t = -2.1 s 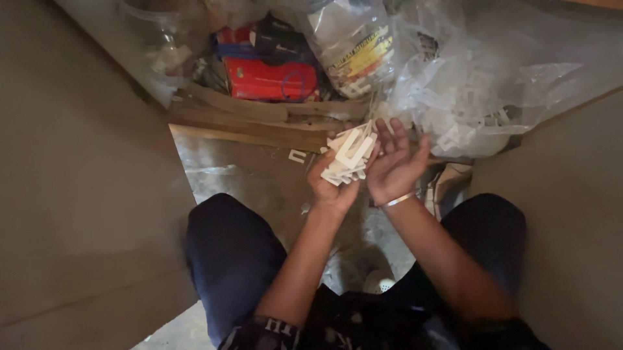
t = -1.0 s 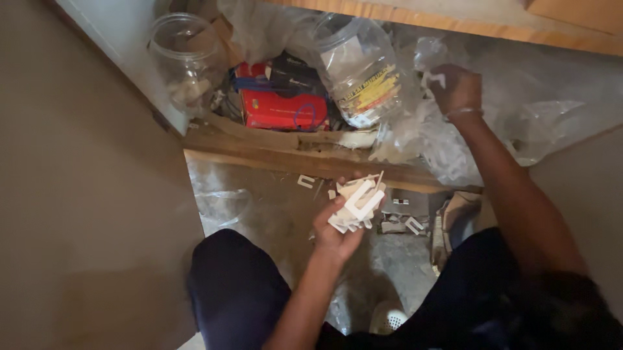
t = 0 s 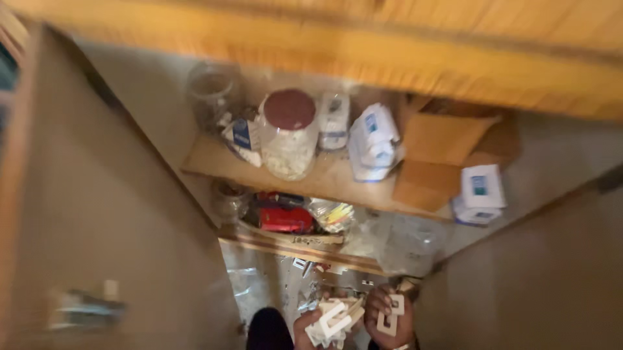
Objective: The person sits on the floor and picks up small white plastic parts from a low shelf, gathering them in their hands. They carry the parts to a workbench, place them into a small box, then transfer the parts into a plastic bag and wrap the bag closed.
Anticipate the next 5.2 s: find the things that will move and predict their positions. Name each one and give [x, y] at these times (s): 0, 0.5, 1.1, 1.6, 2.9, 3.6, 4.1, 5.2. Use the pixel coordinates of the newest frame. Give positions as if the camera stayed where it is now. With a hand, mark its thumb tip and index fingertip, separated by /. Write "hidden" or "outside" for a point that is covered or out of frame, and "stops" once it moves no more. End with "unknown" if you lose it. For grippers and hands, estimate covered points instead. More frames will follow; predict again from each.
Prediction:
bunch of white plastic clips: [333, 322] outside outside outside hidden hidden hidden hidden
left hand: [318, 310]/[333, 289] outside outside unknown
right hand: [400, 294]/[391, 295] outside outside outside unknown

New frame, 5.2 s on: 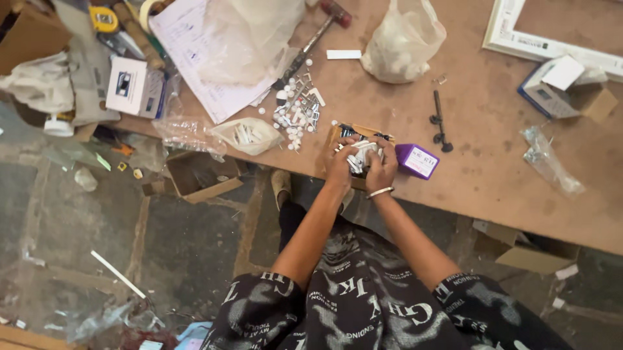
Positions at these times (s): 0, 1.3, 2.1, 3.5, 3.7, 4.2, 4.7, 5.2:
bunch of white plastic clips: [361, 156] [363, 149] [359, 147] [358, 155] [358, 150] [356, 155] [343, 153] [342, 161]
left hand: [357, 146]/[354, 137] [364, 147]/[357, 131] [331, 143]/[329, 132] [338, 177]/[329, 140] [338, 179]/[331, 145] [347, 169]/[339, 139] [332, 169]/[333, 133] [324, 170]/[323, 147]
right hand: [371, 146]/[372, 132] [360, 162]/[365, 138] [336, 159]/[337, 128] [338, 175]/[345, 148] [342, 155]/[348, 133] [349, 162]/[367, 136] [337, 163]/[353, 133] [336, 176]/[346, 148]

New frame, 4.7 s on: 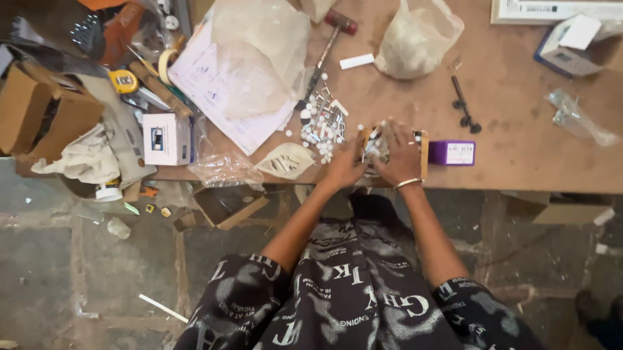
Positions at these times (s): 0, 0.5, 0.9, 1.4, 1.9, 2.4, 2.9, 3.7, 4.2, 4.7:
bunch of white plastic clips: [377, 146] [376, 153] [373, 160] [379, 153] [393, 145] [399, 144] [399, 155] [326, 170] [316, 198] [318, 186]
left hand: [367, 163]/[361, 128] [359, 165]/[352, 143] [358, 168]/[348, 150] [320, 185]/[321, 172] [271, 168]/[258, 154] [367, 163]/[359, 135] [390, 133]/[397, 126] [299, 176]/[288, 141] [271, 168]/[269, 166] [279, 174]/[278, 175]
right hand: [372, 156]/[383, 124] [373, 169]/[377, 139] [364, 172]/[369, 150] [371, 157]/[373, 145] [398, 128]/[405, 120] [406, 127]/[413, 119] [411, 142]/[404, 127] [333, 154]/[322, 140] [306, 182]/[301, 174] [315, 170]/[309, 171]

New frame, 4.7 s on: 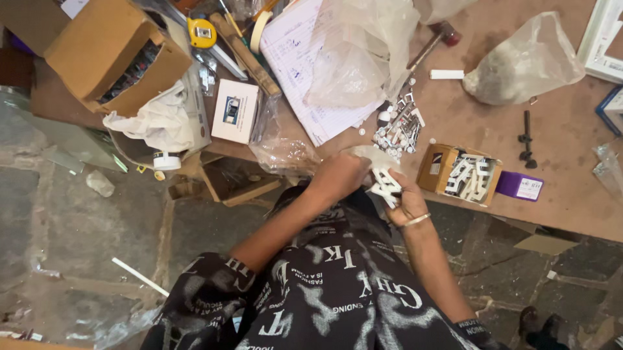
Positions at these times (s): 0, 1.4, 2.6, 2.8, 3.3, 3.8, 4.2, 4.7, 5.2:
bunch of white plastic clips: [385, 186] [467, 184] [467, 184] [467, 184] [464, 187] [472, 190] [469, 191] [470, 189] [502, 207]
small translucent plastic bag: [375, 161] [374, 158] [366, 172] [366, 176] [385, 178] stops
left hand: [368, 170]/[363, 170] [356, 154]/[356, 137] [350, 165]/[359, 147] [348, 171]/[356, 156] [386, 181]/[384, 162] [444, 186]/[464, 165] [432, 184]/[446, 174] [430, 186]/[434, 186] [424, 189]/[433, 188]
right hand: [390, 171]/[379, 169] [393, 165]/[408, 153] [388, 177]/[384, 179] [392, 181]/[390, 182] [463, 201]/[472, 191] [438, 192]/[453, 178] [447, 197]/[454, 178] [455, 193]/[451, 178] [490, 204]/[500, 188]

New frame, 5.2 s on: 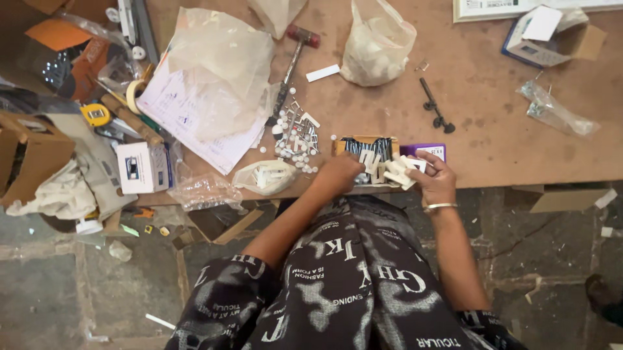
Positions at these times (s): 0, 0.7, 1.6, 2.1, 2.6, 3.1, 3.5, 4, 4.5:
bunch of white plastic clips: [401, 171] [378, 166] [413, 91] [434, 13] hidden hidden hidden hidden hidden
larger translucent plastic bag of parts: [377, 48] [377, 48] [377, 48] [374, 45] [373, 54] [375, 81] [375, 114] [370, 97] [366, 98]
left hand: [350, 174]/[359, 171] [371, 152]/[373, 148] [424, 89]/[428, 68] [367, 16]/[335, 2] [349, 49]/[342, 45] [345, 74]/[337, 77] [352, 116]/[343, 116] [351, 128]/[345, 126] [361, 175]/[358, 168]
right hand: [410, 171]/[418, 151] [387, 169]/[389, 144] [426, 79]/[407, 64] outside [390, 24]/[387, 12] [410, 87]/[412, 77] [406, 126]/[406, 117] [367, 184]/[352, 158] [370, 167]/[365, 163]

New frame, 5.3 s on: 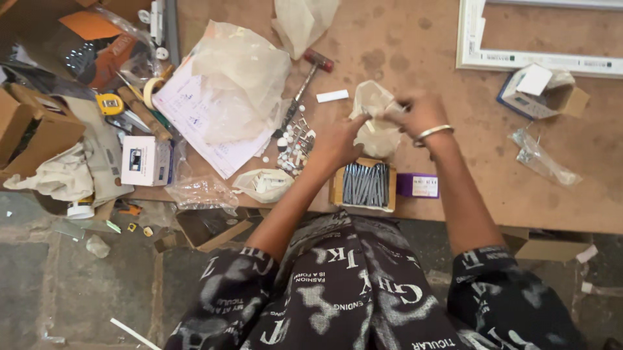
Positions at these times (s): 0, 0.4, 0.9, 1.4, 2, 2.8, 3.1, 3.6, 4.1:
larger translucent plastic bag of parts: [377, 121] [374, 124] [376, 130] [375, 143] stops
small purple box: [419, 185] [419, 185] [419, 185] [419, 185] [419, 185] [401, 181] [407, 188] [409, 182] [424, 181]
left hand: [361, 146]/[368, 114] [368, 108]/[350, 110] [351, 115]/[350, 119] [354, 140]/[349, 130] [345, 139]/[330, 122] [322, 198]/[321, 191] [320, 211]/[320, 204] [322, 218]/[320, 214] [325, 213]/[329, 205]
right hand: [386, 115]/[394, 107] [400, 120]/[404, 109] [413, 136]/[403, 126] [402, 159]/[402, 143] [431, 175]/[436, 173] [393, 182]/[406, 169] [393, 194]/[419, 177] [396, 185]/[416, 172] [417, 181]/[439, 161]

